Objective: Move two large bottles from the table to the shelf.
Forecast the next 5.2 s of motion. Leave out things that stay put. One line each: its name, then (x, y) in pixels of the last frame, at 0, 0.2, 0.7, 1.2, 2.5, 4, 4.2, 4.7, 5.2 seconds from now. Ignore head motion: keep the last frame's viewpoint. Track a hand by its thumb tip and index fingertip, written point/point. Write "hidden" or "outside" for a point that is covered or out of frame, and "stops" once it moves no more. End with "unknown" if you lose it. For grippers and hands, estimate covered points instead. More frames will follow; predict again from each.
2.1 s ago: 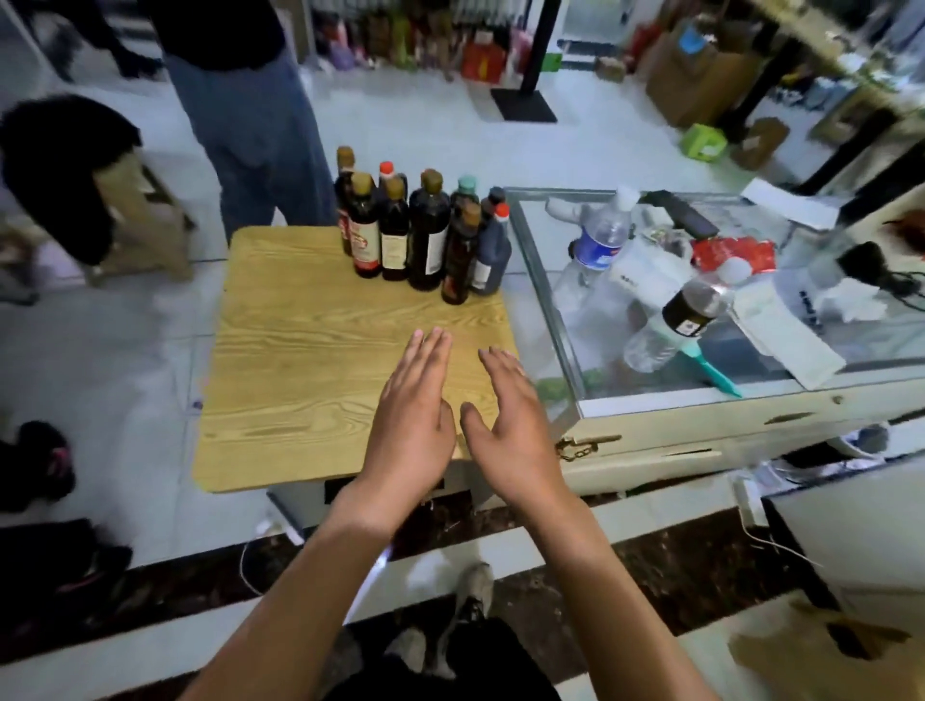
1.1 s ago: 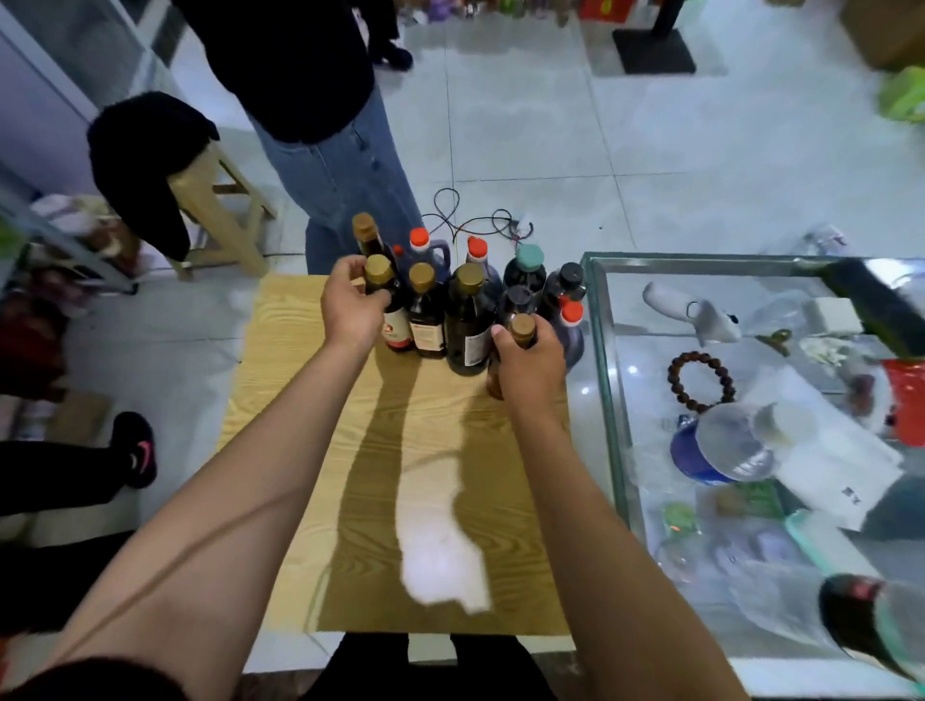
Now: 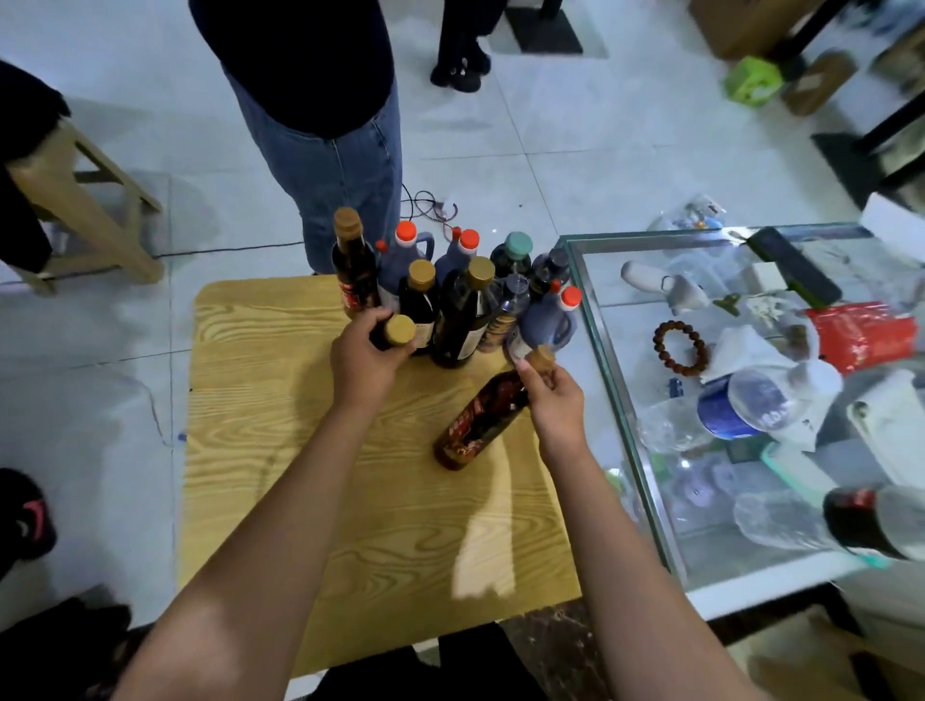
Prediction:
soy sauce bottle with red and white label: (387, 341) (412, 369) (568, 490) outside hidden hidden hidden hidden hidden
amber sesame oil bottle: (488, 412) (488, 424) (633, 542) outside hidden hidden hidden hidden hidden
left hand: (418, 343)/(395, 316) (440, 353)/(426, 339) (636, 507)/(619, 457) outside unknown
right hand: (518, 364)/(522, 362) (530, 384)/(537, 393) (748, 510)/(714, 484) outside unknown

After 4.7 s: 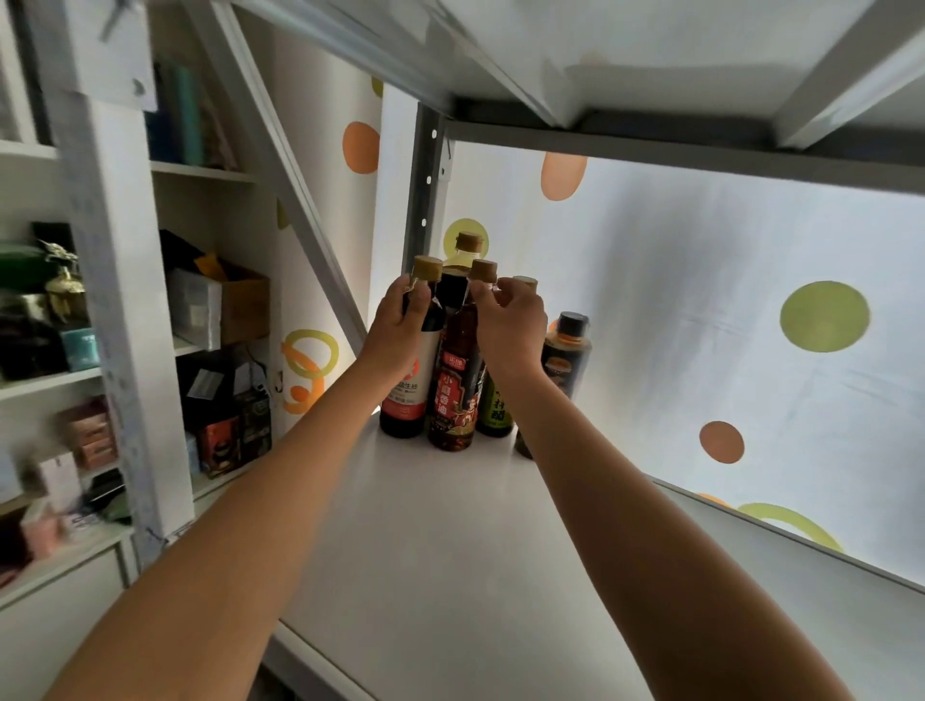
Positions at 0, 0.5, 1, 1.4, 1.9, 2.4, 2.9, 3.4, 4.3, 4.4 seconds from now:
amber sesame oil bottle: (460, 369) (466, 350) stops
left hand: (426, 285)/(432, 287) (373, 429)/(359, 361) outside unknown
right hand: (479, 279)/(487, 283) (390, 414)/(420, 345) outside unknown

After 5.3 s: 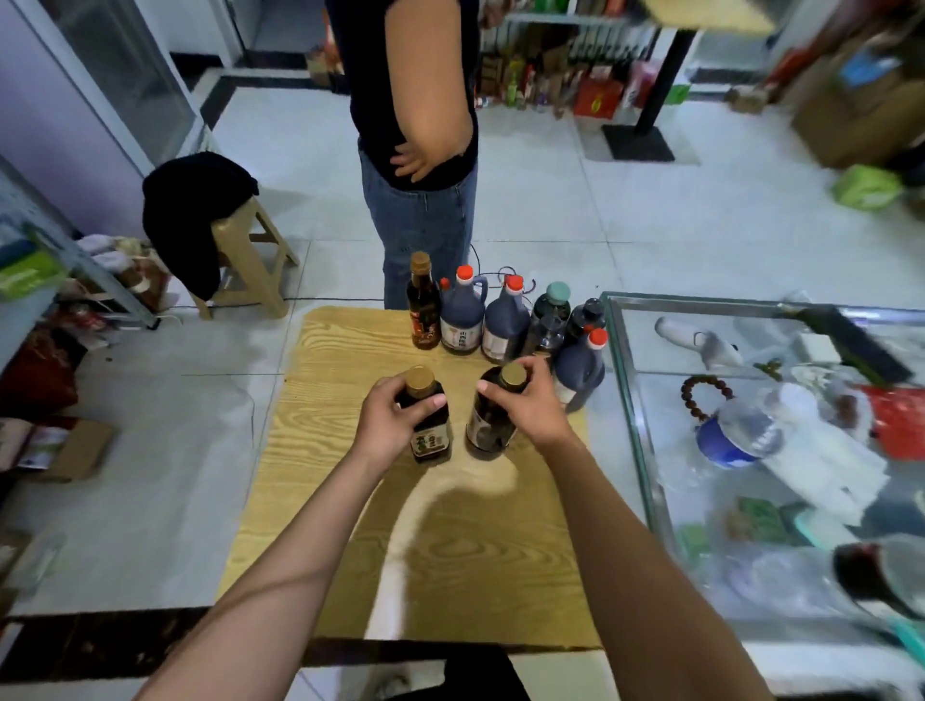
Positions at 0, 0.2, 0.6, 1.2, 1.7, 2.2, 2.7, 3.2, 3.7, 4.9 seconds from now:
square soy sauce bottle with cream label: (428, 421) (421, 457) (502, 608) hidden hidden hidden hidden hidden hidden hidden
tall dark vinegar bottle with white label: (493, 413) (491, 482) (599, 694) hidden hidden hidden hidden hidden hidden hidden
left hand: (443, 398)/(434, 381) (430, 440)/(425, 415) (556, 648)/(550, 619) unknown
right hand: (482, 387)/(510, 370) (493, 440)/(528, 432) (655, 697)/(682, 694) unknown

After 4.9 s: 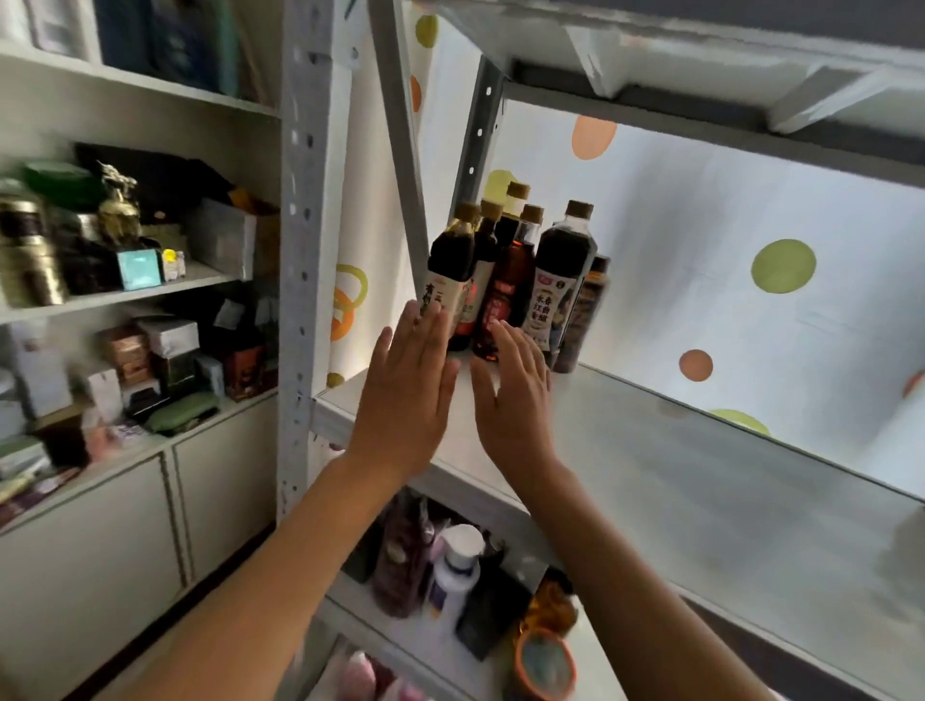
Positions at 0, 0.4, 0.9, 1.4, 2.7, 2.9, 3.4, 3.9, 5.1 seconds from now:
left hand: (453, 358)/(442, 308) (443, 539)/(422, 458) outside unknown
right hand: (477, 362)/(495, 326) (457, 521)/(473, 457) outside unknown

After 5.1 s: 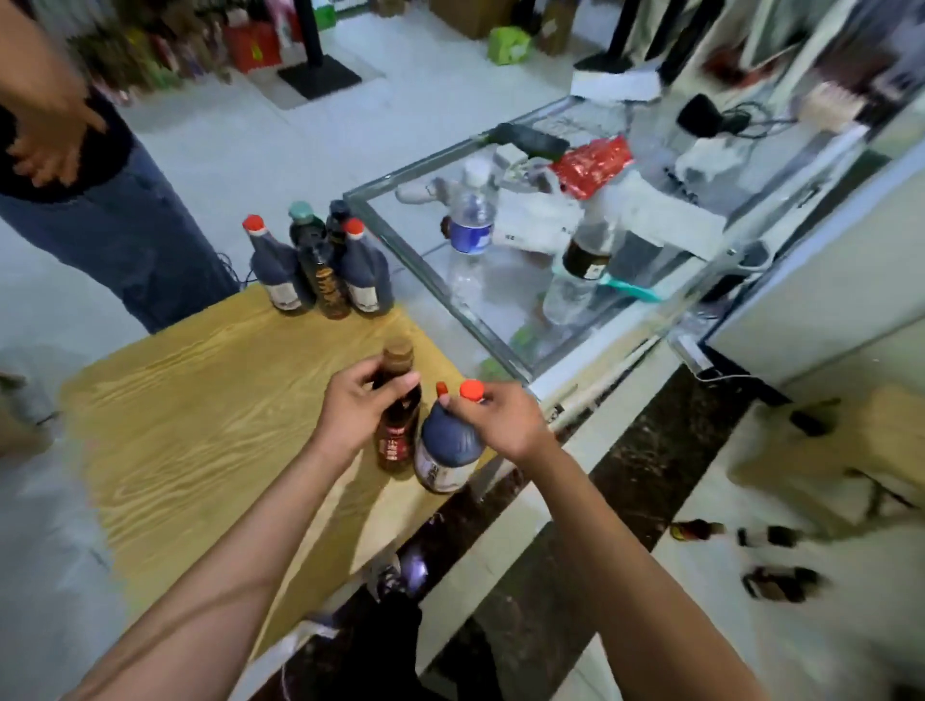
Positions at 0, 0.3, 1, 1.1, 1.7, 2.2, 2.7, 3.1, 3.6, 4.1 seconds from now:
amber sesame oil bottle: (397, 412) (653, 514) outside outside hidden hidden hidden hidden hidden hidden
vinegar jug with red cap: (451, 441) (687, 557) outside outside hidden hidden hidden hidden hidden hidden
left hand: (413, 380)/(410, 367) (719, 477)/(720, 464) outside outside unknown
right hand: (440, 396)/(474, 424) (748, 536)/(793, 582) outside outside unknown

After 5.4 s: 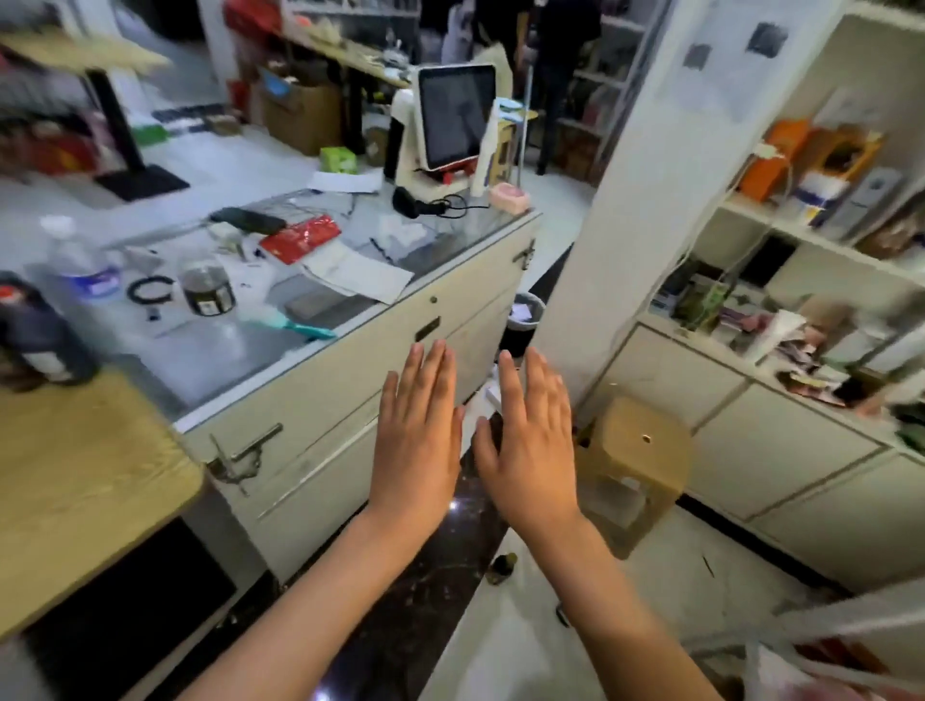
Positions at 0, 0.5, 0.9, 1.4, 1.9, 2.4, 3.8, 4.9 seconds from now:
dark bottle with gold lettering: hidden outside outside outside outside outside (341, 411) outside
vinegar jug with red cap: (43, 340) (43, 340) (43, 340) (43, 340) (41, 347) (48, 363) (425, 445) outside
left hand: (461, 410)/(446, 350) (90, 467)/(40, 420) outside outside outside outside (371, 387)/(369, 336) outside
right hand: (483, 418)/(507, 354) (135, 475)/(119, 403) (24, 412)/outside outside outside/(7, 293) outside (415, 352)/(421, 355) outside

